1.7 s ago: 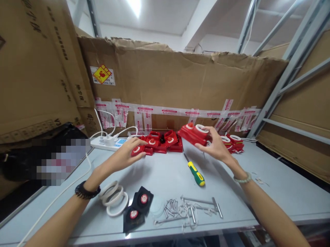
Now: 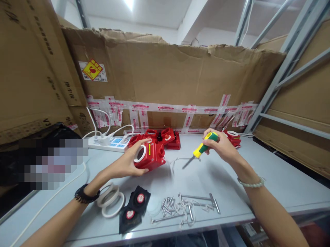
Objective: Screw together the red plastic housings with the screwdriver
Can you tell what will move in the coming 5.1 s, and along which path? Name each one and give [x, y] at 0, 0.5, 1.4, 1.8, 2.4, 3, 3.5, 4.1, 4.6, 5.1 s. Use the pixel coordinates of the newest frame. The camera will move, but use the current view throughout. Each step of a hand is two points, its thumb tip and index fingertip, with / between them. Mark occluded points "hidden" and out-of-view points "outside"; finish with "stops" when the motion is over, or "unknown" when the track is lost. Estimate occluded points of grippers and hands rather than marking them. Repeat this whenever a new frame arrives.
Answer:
green and yellow screwdriver: [201, 149] [193, 152] [191, 152] [190, 152] [189, 153] [189, 159] [187, 145] [189, 152] stops
left hand: [147, 168]/[152, 140] [148, 172]/[154, 150] [147, 172]/[154, 151] [147, 170]/[153, 152] [145, 172]/[153, 153] [144, 169]/[152, 150] [146, 168]/[152, 146] stops
right hand: [201, 142]/[205, 139] [197, 143]/[201, 143] [194, 143]/[199, 145] [196, 142]/[203, 148] [193, 152]/[195, 143] [189, 156]/[189, 149] [192, 139]/[189, 142] [192, 149]/[193, 149] [194, 148]/[194, 148] [192, 152]/[193, 148]

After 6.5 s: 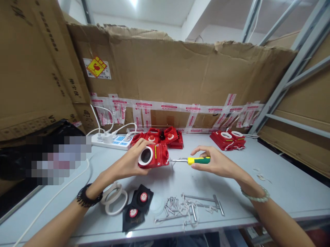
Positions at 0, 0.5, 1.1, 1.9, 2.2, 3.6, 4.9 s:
red plastic housing with white ring: [154, 156] [160, 160] [163, 164] [155, 156] [156, 156] [155, 158] [158, 160]
green and yellow screwdriver: [192, 161] [181, 156] [178, 160] [257, 128] [305, 128] [186, 158] [189, 139]
metal T-handle key with white cord: hidden hidden hidden [209, 167] [212, 169] [207, 195] [202, 192]
left hand: [148, 166]/[156, 145] [153, 169]/[162, 148] [153, 172]/[163, 155] [149, 166]/[156, 147] [150, 166]/[157, 148] [149, 168]/[157, 150] [155, 171]/[160, 148]
right hand: [193, 166]/[193, 159] [175, 163]/[182, 169] [182, 170]/[184, 173] [237, 135]/[241, 137] [266, 135]/[271, 135] [185, 173]/[186, 169] [193, 144]/[194, 139]

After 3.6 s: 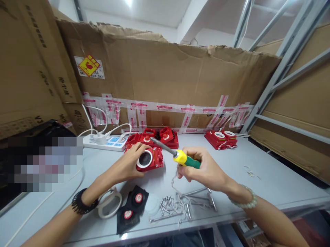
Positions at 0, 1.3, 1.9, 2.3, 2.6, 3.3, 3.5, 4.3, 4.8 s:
red plastic housing with white ring: [150, 158] [153, 160] [155, 167] stops
green and yellow screwdriver: [180, 157] [183, 139] [187, 143] [180, 151] [179, 152] [178, 155] [177, 155] [171, 151] [174, 154]
left hand: [143, 169]/[152, 150] [150, 171]/[155, 148] [154, 176]/[159, 155] [156, 179]/[162, 154] stops
right hand: [179, 172]/[180, 168] [187, 144]/[188, 139] [184, 135]/[191, 140] [177, 142]/[183, 147] [176, 144]/[181, 148] [174, 147]/[181, 152] [173, 146]/[179, 151] [166, 140]/[179, 146] [164, 145]/[177, 143]

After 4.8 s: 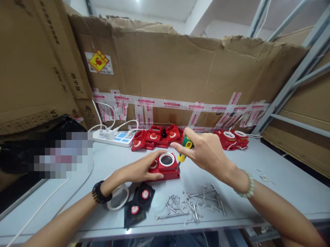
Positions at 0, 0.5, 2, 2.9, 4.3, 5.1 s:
right hand: [173, 144]/[186, 142] [175, 147]/[178, 147] [181, 154]/[182, 146] [185, 152]/[185, 145] [179, 145]/[182, 142] [175, 144]/[177, 140]

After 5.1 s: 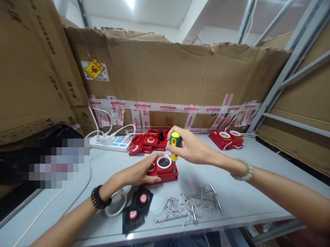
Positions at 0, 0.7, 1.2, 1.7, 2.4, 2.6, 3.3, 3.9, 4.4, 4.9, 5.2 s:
green and yellow screwdriver: [175, 151] [182, 167] [177, 166] [180, 166] [181, 166] [179, 189] [182, 142] [181, 142] [180, 143] [183, 143] [184, 143]
right hand: [169, 147]/[172, 142] [174, 176]/[176, 172] [177, 172]/[178, 173] [173, 171]/[177, 171] [178, 175]/[175, 176] [180, 199]/[179, 202] [182, 127]/[185, 126] [181, 126]/[182, 126] [180, 127]/[182, 126] [187, 127]/[188, 125] [189, 126]/[190, 124]

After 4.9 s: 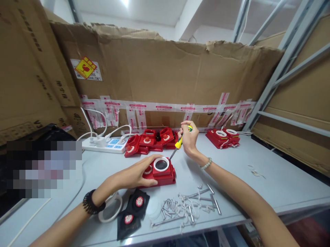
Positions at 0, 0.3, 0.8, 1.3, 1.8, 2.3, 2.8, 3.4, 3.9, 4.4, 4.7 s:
green and yellow screwdriver: [179, 143] [181, 143] [181, 143] [171, 144] [171, 145] [171, 144] [175, 145] [178, 147] [171, 146] stops
right hand: [183, 126]/[184, 125] [185, 125]/[186, 124] [185, 125]/[186, 124] [165, 126]/[166, 132] [170, 136]/[171, 135] [165, 134]/[171, 134] [167, 133]/[179, 135] [168, 135]/[180, 134] [164, 142]/[163, 135] [169, 142]/[164, 133] [163, 131]/[174, 133]

